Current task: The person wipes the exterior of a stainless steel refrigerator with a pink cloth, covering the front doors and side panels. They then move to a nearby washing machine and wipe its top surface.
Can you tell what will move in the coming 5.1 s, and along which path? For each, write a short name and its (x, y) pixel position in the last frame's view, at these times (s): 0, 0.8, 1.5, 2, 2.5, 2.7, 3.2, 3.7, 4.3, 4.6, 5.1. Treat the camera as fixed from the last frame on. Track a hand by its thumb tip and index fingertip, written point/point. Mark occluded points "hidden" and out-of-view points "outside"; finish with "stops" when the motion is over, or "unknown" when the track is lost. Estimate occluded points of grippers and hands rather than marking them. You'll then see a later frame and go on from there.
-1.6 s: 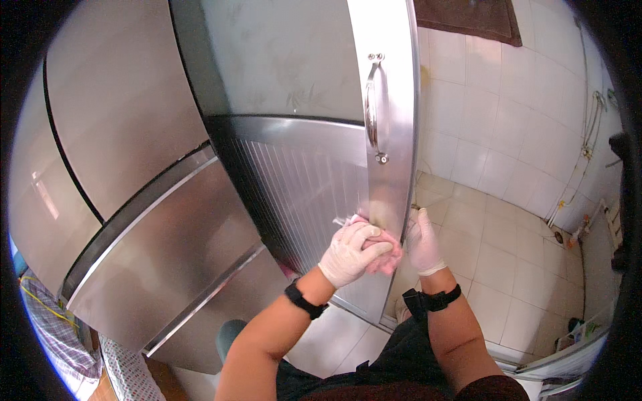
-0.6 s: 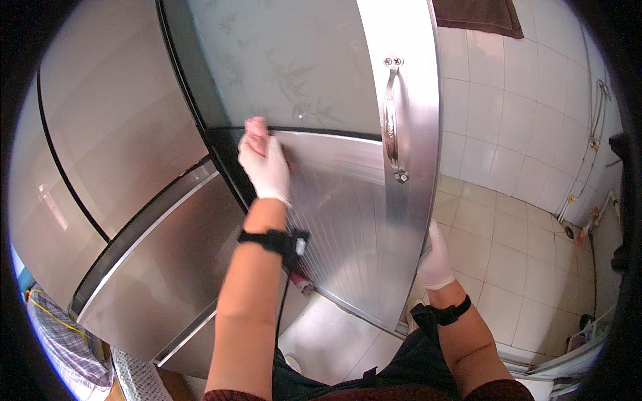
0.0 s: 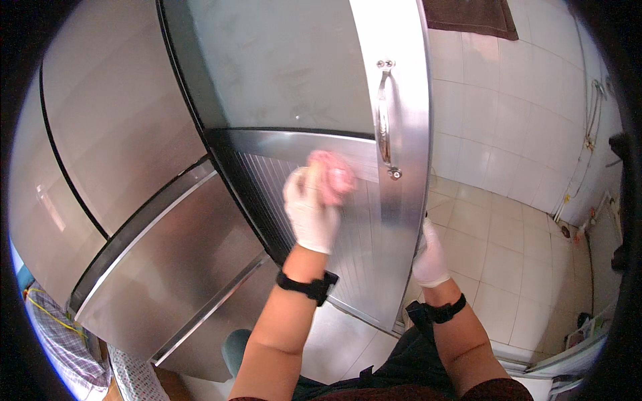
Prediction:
pink cloth: (332, 176) (363, 195) (371, 258) (365, 202) (377, 248) (349, 207) (262, 146) (231, 140) (325, 168) (246, 151) (277, 169)
left hand: (324, 192)/(315, 162) (345, 212)/(342, 173) (371, 269)/(369, 244) (360, 223)/(354, 185) (367, 259)/(370, 226) (347, 227)/(341, 187) (263, 159)/(252, 133) (235, 147)/(228, 133) (317, 186)/(310, 150) (251, 168)/(233, 139) (285, 186)/(265, 158)
right hand: (420, 222)/(402, 214) (420, 220)/(403, 214) (423, 219)/(402, 224) (423, 219)/(402, 225) (426, 217)/(405, 216) (428, 217)/(406, 214) (436, 219)/(415, 212) (435, 223)/(409, 220) (434, 216)/(409, 210) (430, 220)/(407, 217) (430, 220)/(407, 216)

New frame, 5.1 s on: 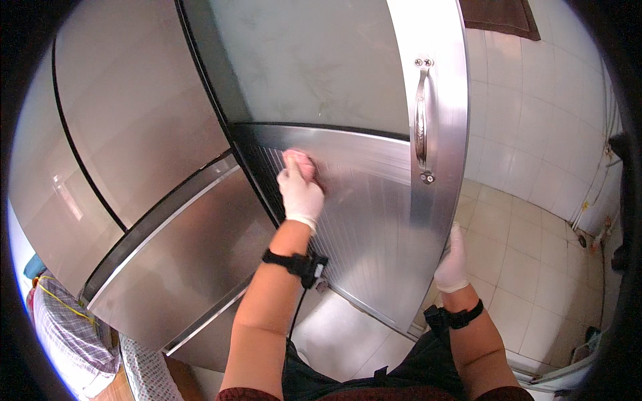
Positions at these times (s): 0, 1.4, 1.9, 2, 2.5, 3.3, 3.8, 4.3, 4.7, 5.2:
pink cloth: (301, 165) (270, 155) (303, 165) (288, 160) (267, 159) (363, 156) (256, 124) (404, 185) (267, 158) (332, 174)
left hand: (308, 183)/(289, 153) (277, 162)/(263, 153) (301, 178)/(284, 151) (290, 174)/(273, 148) (262, 146)/(269, 147) (366, 139)/(368, 138) (264, 139)/(256, 115) (417, 208)/(406, 176) (268, 155)/(273, 150) (347, 185)/(324, 162)
right hand: (453, 223)/(430, 218) (451, 226)/(426, 224) (451, 226)/(429, 219) (450, 226)/(429, 220) (444, 228)/(422, 232) (450, 225)/(428, 217) (452, 227)/(428, 224) (454, 225)/(432, 218) (456, 228)/(432, 223) (452, 226)/(429, 222)

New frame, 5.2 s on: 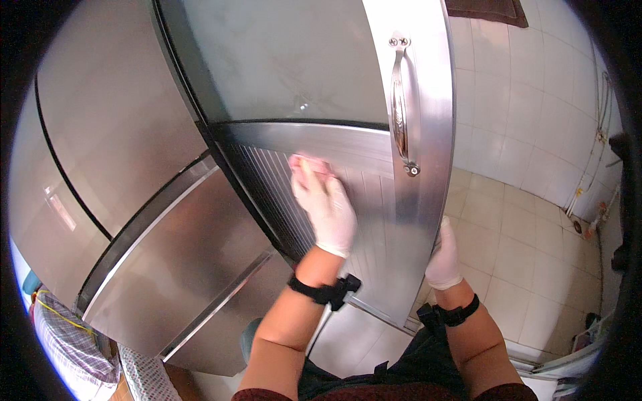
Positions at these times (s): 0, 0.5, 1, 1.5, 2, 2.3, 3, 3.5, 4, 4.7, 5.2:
pink cloth: (312, 169) (346, 220) (292, 163) (328, 258) (324, 217) (320, 197) (327, 232) (360, 242) (367, 276) (375, 263) (376, 267)
left hand: (328, 180)/(302, 157) (360, 230)/(354, 215) (301, 171)/(284, 158) (316, 246)/(322, 244) (318, 213)/(322, 205) (329, 212)/(307, 190) (333, 229)/(320, 220) (372, 255)/(372, 237) (359, 259)/(358, 254) (389, 267)/(381, 251) (379, 278)/(357, 247)

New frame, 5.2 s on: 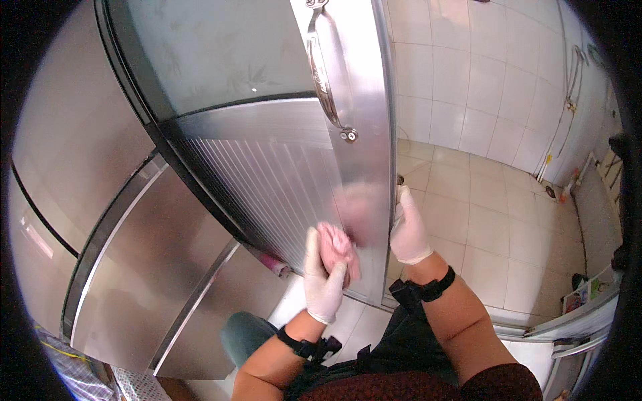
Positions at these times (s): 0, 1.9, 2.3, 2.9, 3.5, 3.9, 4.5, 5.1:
pink cloth: (338, 249) (359, 193) (356, 269) (321, 205) (359, 294) (333, 279) (269, 203) (339, 290)
left hand: (343, 259)/(315, 229) (362, 211)/(383, 198) (366, 277)/(374, 271) (342, 218)/(329, 197) (343, 284)/(355, 283) (316, 271)/(331, 270) (282, 209)/(255, 197) (320, 279)/(338, 276)
right hand: (400, 189)/(375, 183) (402, 186)/(362, 195) (406, 187)/(373, 184) (414, 196)/(388, 185) (472, 222)/(461, 194) (458, 225)/(464, 196) (451, 215)/(424, 193) (479, 236)/(455, 202)

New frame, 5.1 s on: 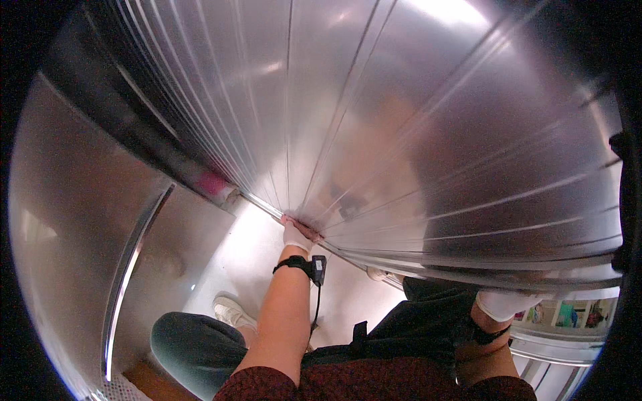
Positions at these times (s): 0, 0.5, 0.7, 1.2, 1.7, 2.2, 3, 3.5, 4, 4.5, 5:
pink cloth: (302, 229) (177, 25) hidden (285, 207) (246, 139) (328, 173) (461, 96) (344, 223) (370, 70) (385, 130) hidden
left hand: (280, 212)/(300, 209) (180, 26)/(191, 10) unknown
right hand: (549, 283)/(548, 238) (535, 231)/(523, 202) (534, 232)/(522, 205) (546, 247)/(539, 213) (518, 234)/(511, 201) (518, 226)/(506, 201) (520, 209)/(501, 188) (518, 215)/(500, 192) (504, 199)/(494, 199) (501, 202)/(496, 194) (512, 212)/(495, 195)

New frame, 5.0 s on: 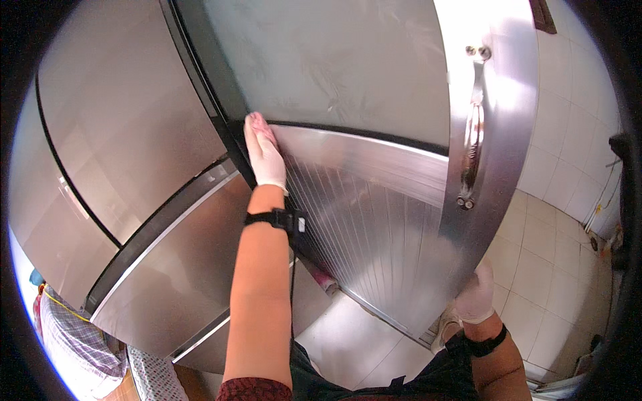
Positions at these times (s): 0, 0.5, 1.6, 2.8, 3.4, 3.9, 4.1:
pink cloth: (262, 130) (274, 130) (308, 106) (370, 255) (398, 17) (391, 273) (390, 291)
left hand: (258, 130)/(249, 115) (280, 129)/(274, 115) (319, 115)/(314, 93) (365, 252)/(363, 219) (340, 139)/(337, 134) (343, 141)/(341, 137) (338, 144)/(339, 136)
right hand: (475, 254)/(453, 246) (474, 250)/(450, 244) (463, 247)/(446, 250) (373, 289)/(388, 249) (392, 64)/outside (382, 278)/(385, 263) (380, 294)/(385, 281)

